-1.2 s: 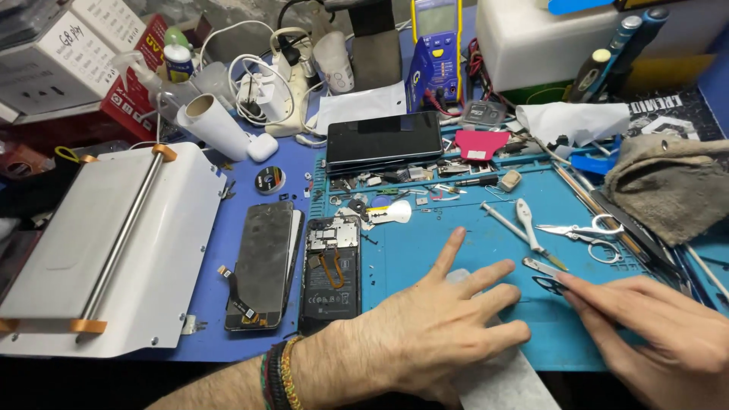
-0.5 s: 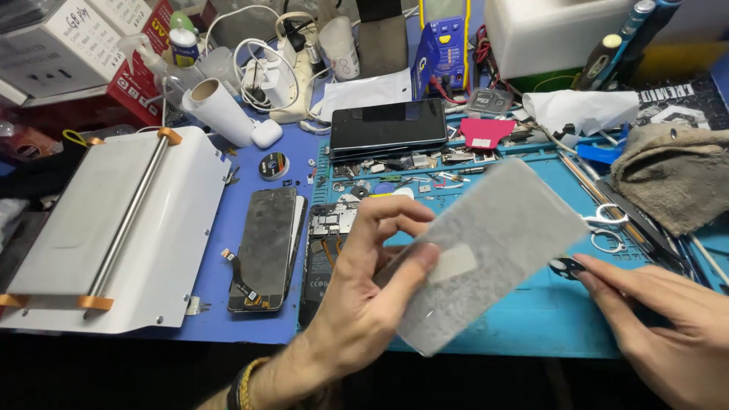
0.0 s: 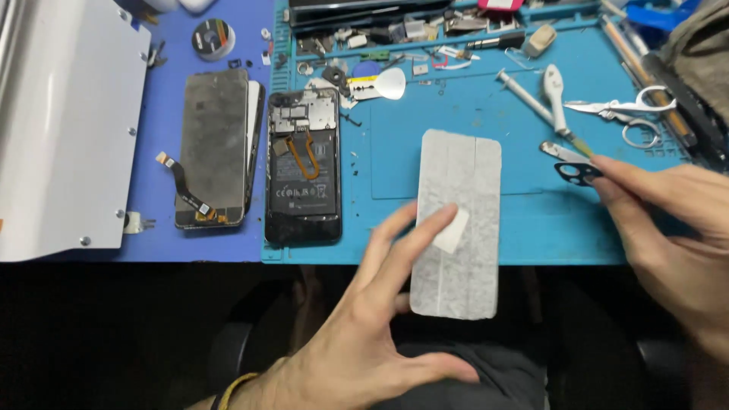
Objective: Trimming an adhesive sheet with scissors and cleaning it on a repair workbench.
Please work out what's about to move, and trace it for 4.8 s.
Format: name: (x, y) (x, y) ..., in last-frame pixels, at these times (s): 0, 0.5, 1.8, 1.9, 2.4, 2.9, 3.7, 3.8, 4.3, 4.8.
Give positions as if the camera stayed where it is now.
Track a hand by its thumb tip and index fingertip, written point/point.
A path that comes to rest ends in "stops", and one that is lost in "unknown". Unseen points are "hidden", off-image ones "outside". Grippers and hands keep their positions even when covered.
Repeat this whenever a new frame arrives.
grey-white phone-shaped adhesive sheet: (457, 224) (445, 220) (432, 213) stops
small black camera lens cover with white backing: (578, 173) (533, 207) (468, 158) (458, 246) (456, 181) (453, 155) (439, 232) (455, 144) (440, 213) (531, 187)
left hand: (467, 369)/(448, 212) (464, 303)/(477, 290) (442, 289)/(455, 285) (440, 291)/(456, 286) (438, 292)/(453, 286) (440, 286)/(450, 284) (432, 290)/(451, 285) (440, 284)/(450, 281) (436, 286)/(452, 284) (446, 283)/(451, 282)
right hand: (602, 175)/(599, 155) (565, 229)/(544, 201) (510, 207)/(470, 170) (517, 277)/(465, 213) (499, 228)/(462, 181) (502, 218)/(460, 172) (493, 273)/(447, 214) (505, 215)/(457, 164) (494, 253)/(448, 202) (564, 227)/(538, 185)

